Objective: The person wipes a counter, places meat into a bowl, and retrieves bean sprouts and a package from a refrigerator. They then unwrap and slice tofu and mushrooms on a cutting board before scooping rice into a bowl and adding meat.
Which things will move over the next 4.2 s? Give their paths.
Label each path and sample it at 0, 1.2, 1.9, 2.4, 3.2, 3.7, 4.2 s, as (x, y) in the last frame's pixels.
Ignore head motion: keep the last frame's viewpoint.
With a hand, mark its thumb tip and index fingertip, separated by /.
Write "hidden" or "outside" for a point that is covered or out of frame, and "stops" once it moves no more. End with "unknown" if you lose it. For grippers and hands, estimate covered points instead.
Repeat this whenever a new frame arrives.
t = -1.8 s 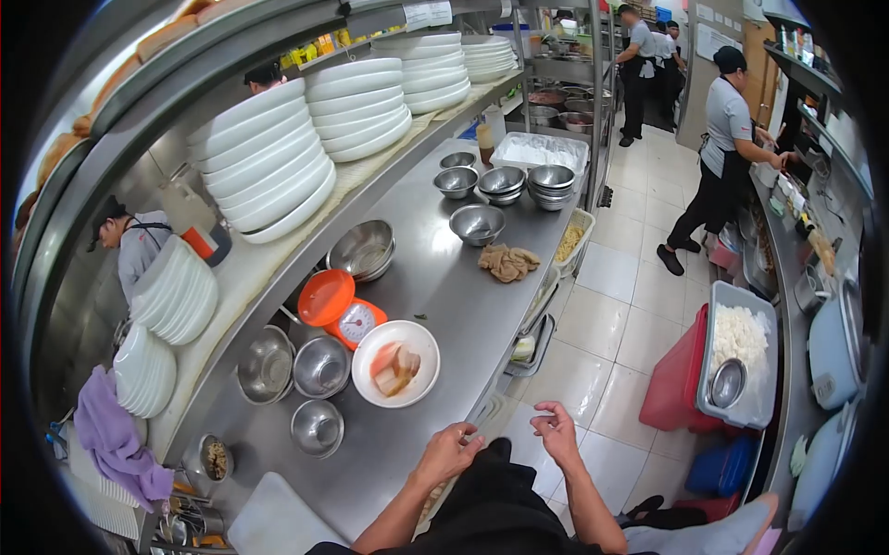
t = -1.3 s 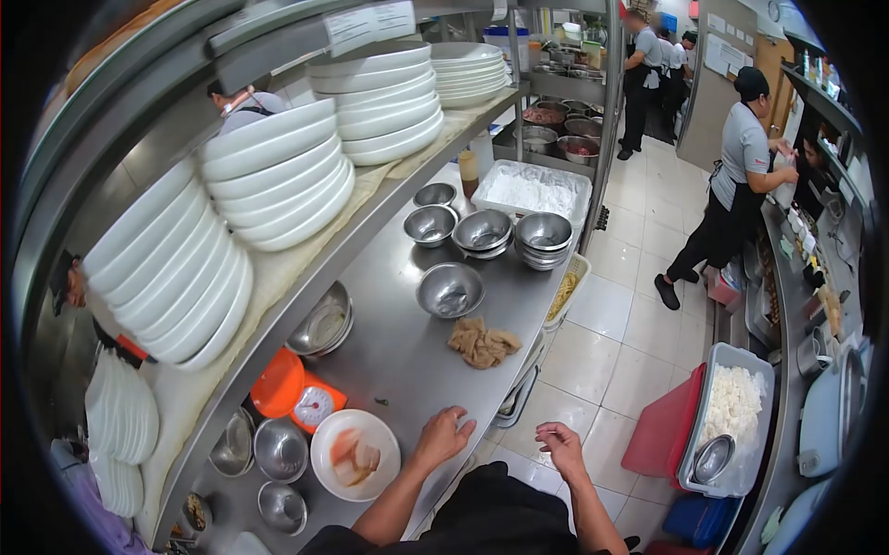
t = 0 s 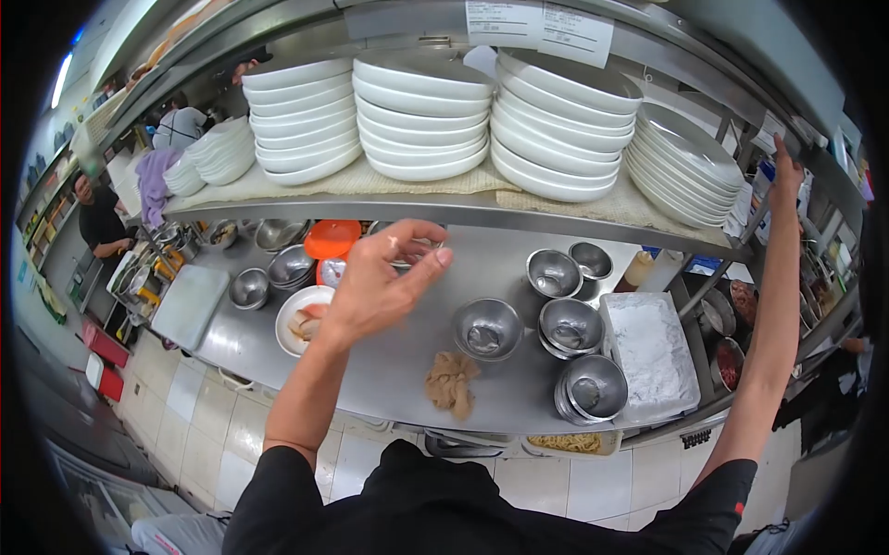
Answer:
white paper order ticket: hidden (598, 58) (517, 56) (481, 29) (427, 33) (427, 33) hidden
shallow white ceramic dish: (296, 68) (296, 68) (296, 68) (296, 68) (291, 79) (201, 155) (143, 229)
left hand: (446, 251)/(443, 236) (482, 47)/(464, 46) (433, 49)/(444, 45) (422, 43)/(425, 41) (272, 82)/(265, 71) (260, 82)/(236, 76) (102, 249)/(90, 256)
right hand: (776, 131)/(784, 151) (618, 58)/(622, 61) (535, 49)/(544, 52) (487, 15)/(521, 35) (277, 123)/(283, 105) (410, 251)/(417, 252) (454, 340)/(470, 320)

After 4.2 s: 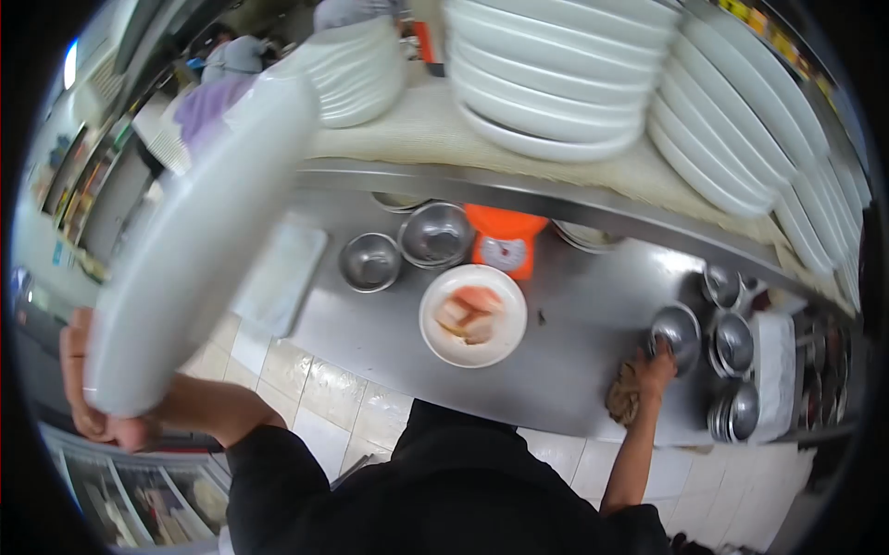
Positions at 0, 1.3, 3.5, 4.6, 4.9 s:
shallow white ceramic dish: (201, 243) hidden (301, 197) stops
steel mixing bowl: (674, 337) (627, 367) (673, 317) stops
left hand: (120, 333)/(103, 341) (318, 205)/(316, 193) (653, 318)/(643, 325) (651, 331)/(644, 336) (652, 332)/(644, 338)
right hand: (640, 349)/(660, 331) (597, 373)/(600, 375) unknown

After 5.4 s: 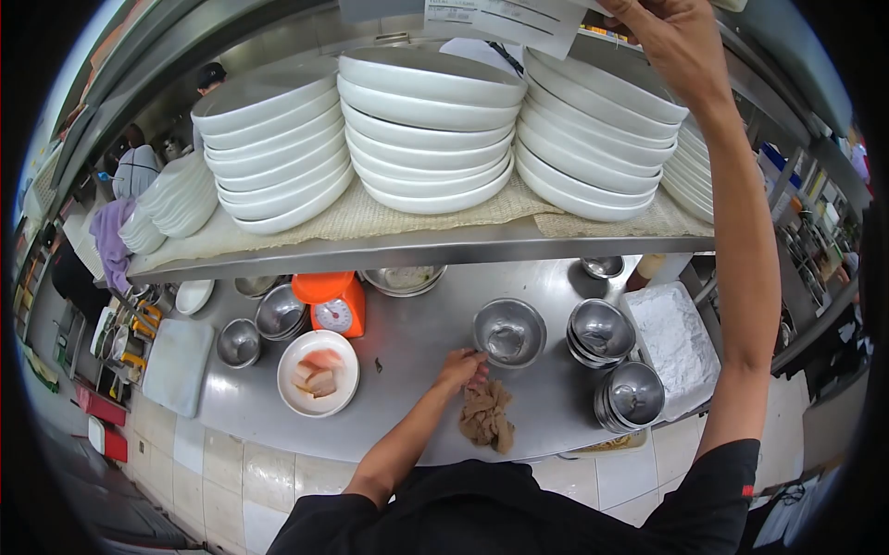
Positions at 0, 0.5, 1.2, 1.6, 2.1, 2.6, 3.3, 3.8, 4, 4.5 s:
white paper takeout tub: hidden hidden hidden hidden (74, 225) (75, 228) (53, 240) (67, 320) (127, 354) (396, 421)
left hand: (486, 350)/(483, 356) (495, 351)/(491, 358) (333, 398)/(344, 400) (95, 280)/(87, 277) (59, 212)/(51, 209) (63, 228)/(61, 228) (38, 257)/(39, 252) (49, 338)/(50, 335) (112, 345)/(117, 334) (370, 412)/(381, 403)
right hand: outside (596, 35)/(603, 39) (441, 333)/(439, 318) (251, 383)/(245, 369) (138, 371)/(132, 359) (82, 304)/(75, 296) (76, 285)/(65, 272) (80, 312)/(79, 301) (127, 346)/(129, 319) (379, 468)/(414, 452)

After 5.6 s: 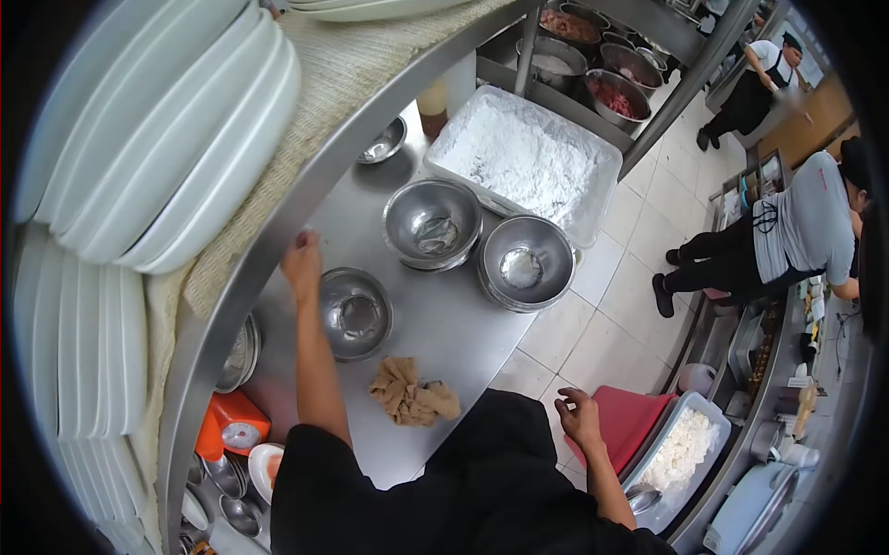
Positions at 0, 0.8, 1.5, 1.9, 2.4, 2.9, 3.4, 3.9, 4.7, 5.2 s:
steel mixing bowl: (526, 259) (509, 220) (359, 301) (497, 326) (619, 397) (638, 444) (516, 383) (308, 307) (623, 468) (689, 418)
left hand: (314, 230)/(296, 229) (474, 227)/(471, 227) (343, 329)/(340, 331) (459, 356)/(455, 337) (619, 413)/(615, 413) (640, 457)/(633, 453) (522, 442)/(520, 434) (318, 371)/(325, 363) (637, 478)/(630, 473) (677, 457)/(661, 456)
right hand: (558, 400)/(561, 390) (593, 316)/(583, 307) (571, 328)/(564, 323) (595, 366)/(592, 360) (620, 483)/(623, 482) (617, 491)/(623, 506) (618, 503)/(618, 507) (628, 509)/(629, 507) (643, 499)/(637, 490) (654, 524)/(650, 523)

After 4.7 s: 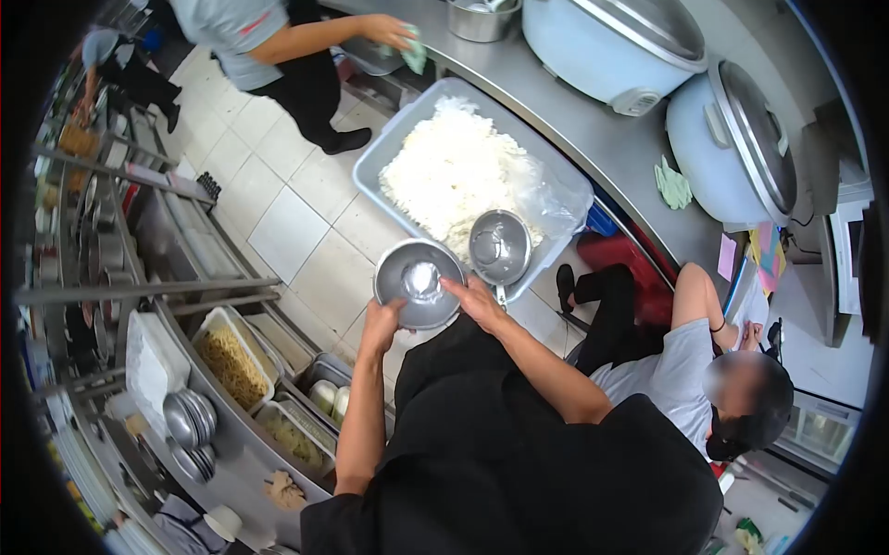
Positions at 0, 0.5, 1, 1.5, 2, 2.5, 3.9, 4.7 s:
steel mixing bowl: (420, 284) (388, 169) stops
steel mixing bowl: (499, 247) (499, 247) (476, 239) (378, 225) (376, 264) (448, 222) (456, 206) (456, 206)
clear plastic sheet: (545, 197) (541, 191) (476, 109) (431, 142) (435, 154) (531, 206) (546, 209) (546, 209)
left hand: (403, 294)/(405, 294) (425, 197)/(427, 216) (448, 255)/(450, 259) (354, 254)/(356, 262) (361, 296)/(366, 305) (426, 250)/(430, 255) (254, 330)/(267, 332) (243, 460)/(253, 450)
right hand: (443, 283)/(446, 274) (561, 207)/(560, 210) (495, 80)/(486, 73) (517, 206)/(518, 202) (472, 175)/(455, 157) (508, 158)/(510, 147) (350, 233)/(357, 222) (233, 444)/(241, 464)

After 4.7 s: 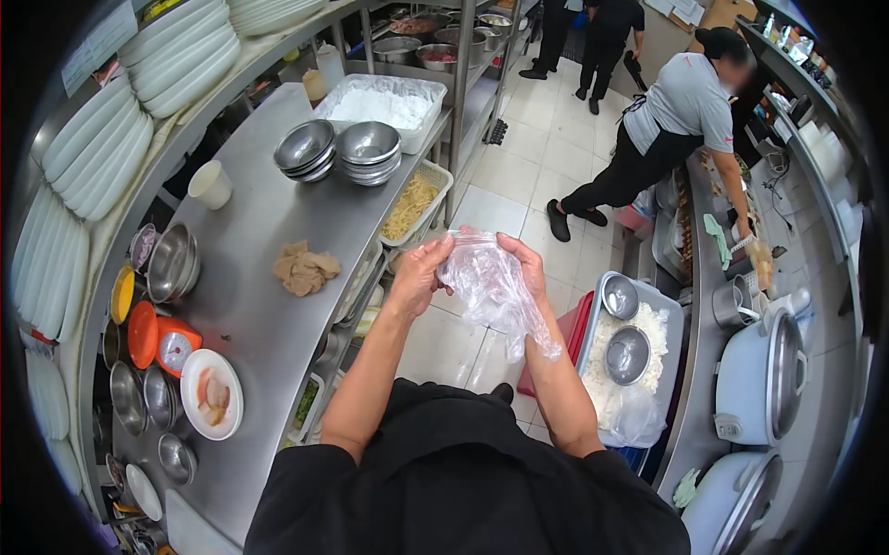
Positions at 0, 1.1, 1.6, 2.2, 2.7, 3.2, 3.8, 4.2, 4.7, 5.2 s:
steel mixing bowl: (626, 355) (626, 355) (626, 355) (626, 355) (626, 355) (626, 355) (629, 343) (644, 346) (627, 333) (601, 330)
left hand: (448, 232)/(460, 244) (535, 292)/(518, 289) (520, 285)/(507, 293) (519, 303)/(507, 311) (542, 360)/(530, 365) (596, 367)/(584, 365) (603, 342)/(600, 348) (618, 344)/(615, 353) (600, 336)/(599, 341) (573, 333)/(568, 338)
right hand: (499, 227)/(468, 233) (593, 286)/(569, 202) (535, 262)/(534, 250) (551, 257)/(525, 250) (565, 284)/(542, 283) (636, 388)/(648, 387) (650, 368)/(656, 357) (641, 330)/(644, 337) (607, 380)/(608, 376) (592, 367)/(620, 354)

